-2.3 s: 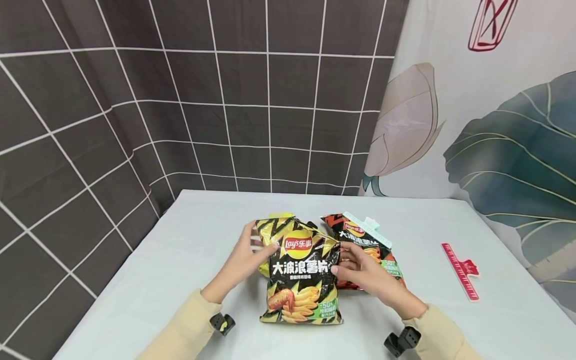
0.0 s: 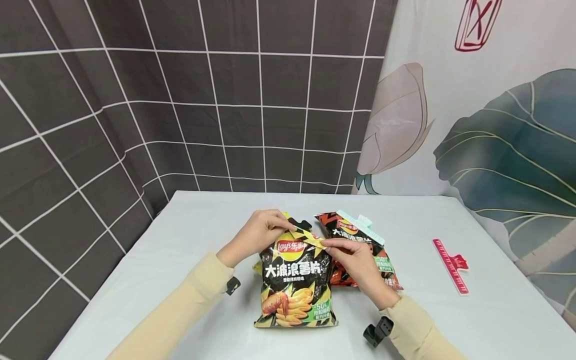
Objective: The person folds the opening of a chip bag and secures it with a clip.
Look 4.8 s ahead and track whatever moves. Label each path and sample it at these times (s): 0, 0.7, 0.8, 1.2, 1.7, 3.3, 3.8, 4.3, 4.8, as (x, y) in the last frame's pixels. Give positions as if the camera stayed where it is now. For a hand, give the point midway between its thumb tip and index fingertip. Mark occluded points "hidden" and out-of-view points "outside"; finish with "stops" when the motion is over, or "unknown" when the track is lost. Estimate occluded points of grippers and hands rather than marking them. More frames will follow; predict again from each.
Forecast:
red bag clip: (452, 265) (452, 265) (452, 265) (452, 265) (452, 265) (452, 265) (451, 267) (434, 256) (415, 244)
right hand: (329, 247) (328, 248) (327, 249) (328, 250) (359, 239) (466, 264) (464, 262) unknown

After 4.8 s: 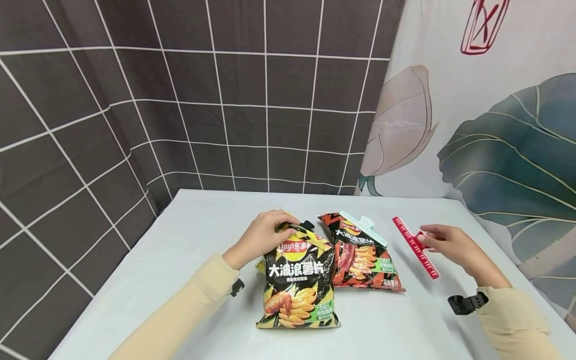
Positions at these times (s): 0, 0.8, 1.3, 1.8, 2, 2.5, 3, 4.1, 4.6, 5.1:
black and yellow chip bag: (298, 280) (298, 280) (299, 280) (300, 279) (300, 279) (300, 280) (302, 282) (303, 285) (302, 284) (302, 294)
red bag clip: (418, 246) (377, 232) (354, 232) (334, 232) (330, 235) (324, 236) (317, 237) (314, 240) (313, 239) (306, 245)
right hand: (424, 235) (382, 220) (359, 220) (339, 221) (333, 223) (327, 225) (320, 225) (313, 228) (315, 227) (329, 240)

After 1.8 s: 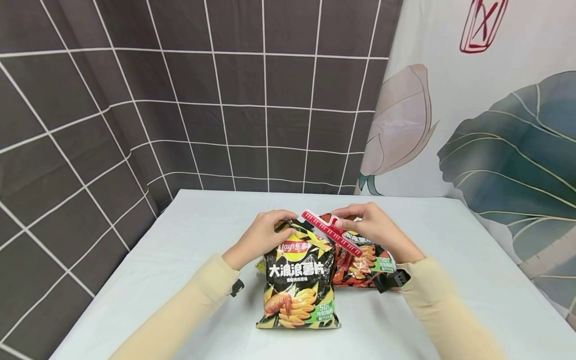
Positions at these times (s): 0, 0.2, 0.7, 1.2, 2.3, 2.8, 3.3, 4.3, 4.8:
black and yellow chip bag: (299, 279) (299, 279) (299, 279) (301, 282) (302, 284) (301, 284) (301, 294) (275, 297) (241, 277)
red bag clip: (332, 231) (328, 234) (322, 235) (315, 237) (312, 239) (312, 239) (305, 245) (284, 248) (255, 233)
left hand: (301, 225) (301, 223) (300, 222) (302, 225) (301, 228) (291, 225) (269, 234) (251, 241) (225, 223)
right hand: (337, 221) (332, 223) (326, 224) (319, 225) (312, 228) (314, 226) (328, 240) (304, 263) (274, 248)

